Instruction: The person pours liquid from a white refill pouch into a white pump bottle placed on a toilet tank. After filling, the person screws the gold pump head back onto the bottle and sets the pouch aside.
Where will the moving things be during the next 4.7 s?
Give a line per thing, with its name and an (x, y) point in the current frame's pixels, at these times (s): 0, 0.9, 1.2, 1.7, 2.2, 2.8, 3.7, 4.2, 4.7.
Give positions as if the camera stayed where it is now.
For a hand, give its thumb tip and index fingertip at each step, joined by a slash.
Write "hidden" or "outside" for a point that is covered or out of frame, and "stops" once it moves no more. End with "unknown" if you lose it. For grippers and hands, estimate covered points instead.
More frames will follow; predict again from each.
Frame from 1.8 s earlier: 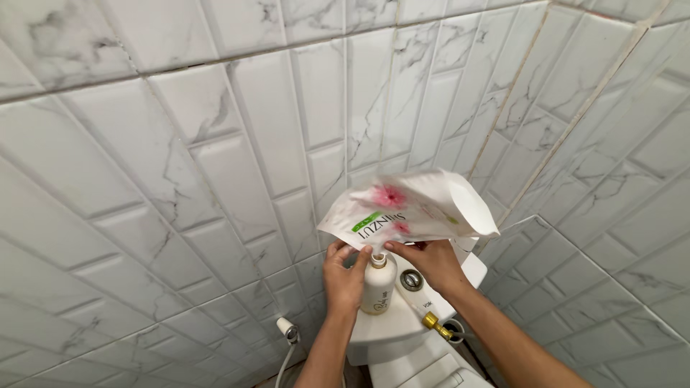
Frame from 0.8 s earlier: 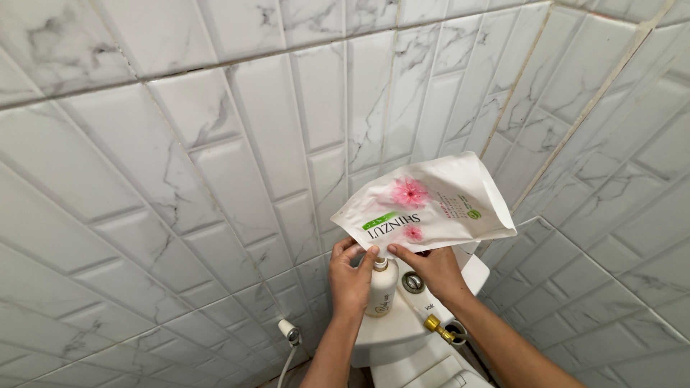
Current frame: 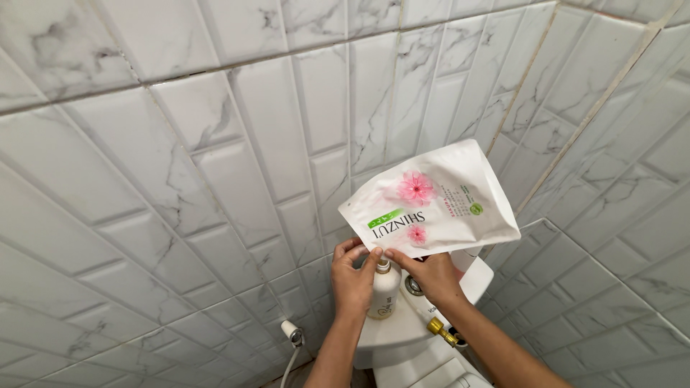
left hand: (379, 250)/(373, 249) (357, 308)/(345, 252) (364, 307)/(384, 241) (350, 316)/(363, 261) (362, 316)/(341, 274) (381, 314)/(359, 278) (379, 311)/(362, 262) (391, 325)/(355, 273) (375, 310)/(378, 239)

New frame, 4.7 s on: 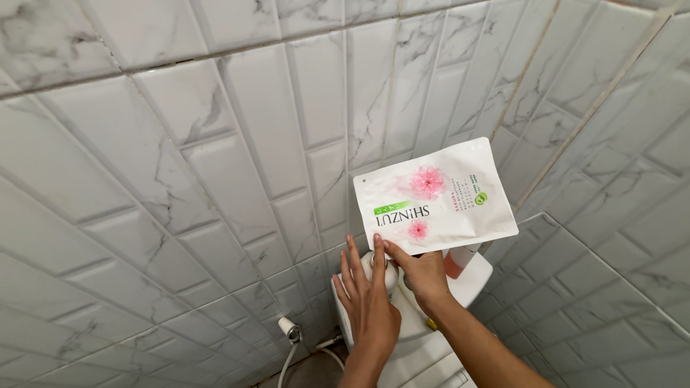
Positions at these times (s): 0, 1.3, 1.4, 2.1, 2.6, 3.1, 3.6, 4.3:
white Shinzui refill pouch: (437, 198) (428, 196) (426, 196) (423, 196) (419, 200) (419, 205) (418, 205) (416, 210)
left hand: (374, 307)/(376, 235) (365, 232)/(360, 221) (363, 232)/(360, 221) (367, 236)/(363, 223) (367, 238)/(359, 224) (370, 248)/(364, 232) (371, 247)/(364, 233) (375, 254)/(364, 235)
right hand: (386, 244)/(387, 241) (381, 251)/(388, 241) (385, 253)/(390, 248) (391, 236)/(393, 247) (384, 245)/(394, 252) (387, 247)/(396, 257) (385, 248)/(398, 258) (384, 253)/(399, 269)

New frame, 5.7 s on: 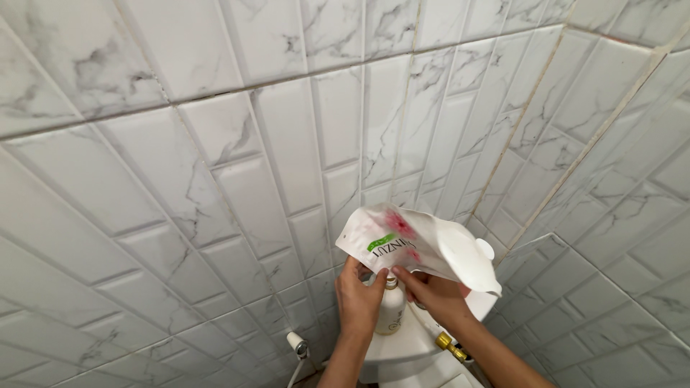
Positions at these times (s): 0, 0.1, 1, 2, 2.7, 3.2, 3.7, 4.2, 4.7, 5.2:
white Shinzui refill pouch: (418, 246) (420, 243) (411, 289) (417, 275) (433, 273) (431, 280) (428, 260) (438, 244) (443, 261) (437, 263)
left hand: (386, 272)/(372, 258) (386, 270)/(368, 251) (399, 310)/(384, 280) (418, 342)/(407, 311) (419, 317)/(422, 325) (436, 325)/(424, 302) (422, 298)/(420, 277) (437, 288)/(424, 264) (439, 304)/(418, 250) (420, 294)/(406, 258)
right hand: (396, 272)/(411, 296) (414, 261)/(406, 262) (441, 331)/(424, 309) (447, 330)/(438, 331) (457, 314)/(447, 323) (450, 339)/(442, 314) (456, 287)/(446, 304) (462, 271)/(452, 287) (463, 305)/(450, 270) (467, 283)/(448, 287)

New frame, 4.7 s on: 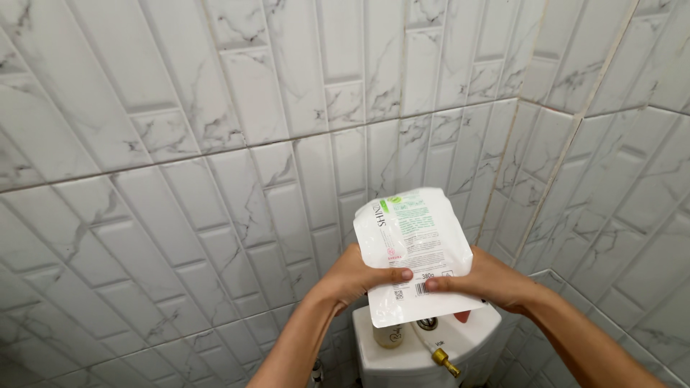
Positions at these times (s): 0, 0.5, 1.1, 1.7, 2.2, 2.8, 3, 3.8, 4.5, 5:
white Shinzui refill pouch: (416, 255) (412, 256) (417, 251) (420, 260) (407, 282) (412, 288) (408, 291) (400, 292) (376, 318) (360, 331)
left hand: (408, 278)/(401, 250) (394, 269)/(393, 257) (402, 267)/(399, 255) (409, 265)/(407, 245) (396, 283)/(389, 253) (387, 286)/(388, 277) (394, 280)/(393, 264) (384, 261)/(385, 256) (364, 280)/(365, 290) (362, 305)/(347, 314)
right hand: (427, 283)/(425, 267) (429, 266)/(423, 279) (437, 262)/(431, 276) (426, 267)/(421, 262) (415, 282)/(415, 275) (419, 280)/(417, 283) (418, 267)/(411, 278) (402, 277)/(403, 286) (382, 302)/(377, 320) (376, 308)/(371, 327)

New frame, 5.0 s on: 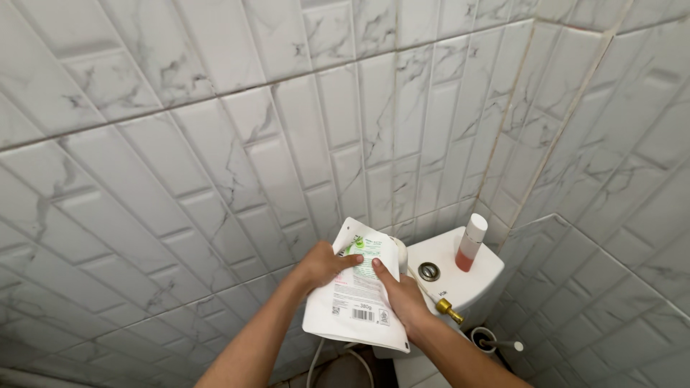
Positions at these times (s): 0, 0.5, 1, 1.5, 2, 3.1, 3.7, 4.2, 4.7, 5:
white Shinzui refill pouch: (360, 286) (355, 279) (353, 276) (349, 275) (347, 276) (346, 273) (354, 272) (348, 270) stops
left hand: (361, 261)/(346, 269) (355, 232)/(342, 246) (354, 228)/(343, 248) (355, 227)/(342, 244) (358, 228)/(342, 238) (356, 242)/(343, 243) (353, 244)/(347, 242) (351, 242)/(344, 247) stops
right hand: (376, 263)/(372, 280) (371, 257)/(364, 273) (371, 257)/(359, 278) (370, 258)/(358, 276) (378, 249)/(358, 258) (372, 249)/(361, 264) (377, 249)/(360, 262) (364, 245)/(356, 254) stops

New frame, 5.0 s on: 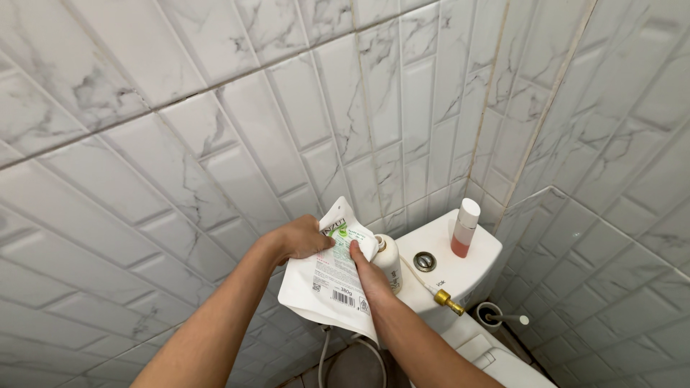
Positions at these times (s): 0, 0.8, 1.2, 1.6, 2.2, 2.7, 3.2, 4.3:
white Shinzui refill pouch: (332, 272) (336, 272) (333, 277) (333, 278) (338, 276) (335, 273) (325, 267) (323, 256)
left hand: (333, 244)/(324, 247) (342, 228)/(325, 229) (339, 227)/(334, 231) (340, 241)/(335, 240) (341, 241)/(339, 239) (342, 236)/(342, 233) (335, 231)/(334, 227) (338, 222)/(337, 217)
right hand: (353, 242)/(344, 255) (354, 244)/(342, 261) (352, 241)/(338, 261) (348, 243)/(340, 249) (355, 243)/(345, 253) (365, 240)/(351, 251) (360, 239)/(347, 250) (363, 237)/(351, 238)

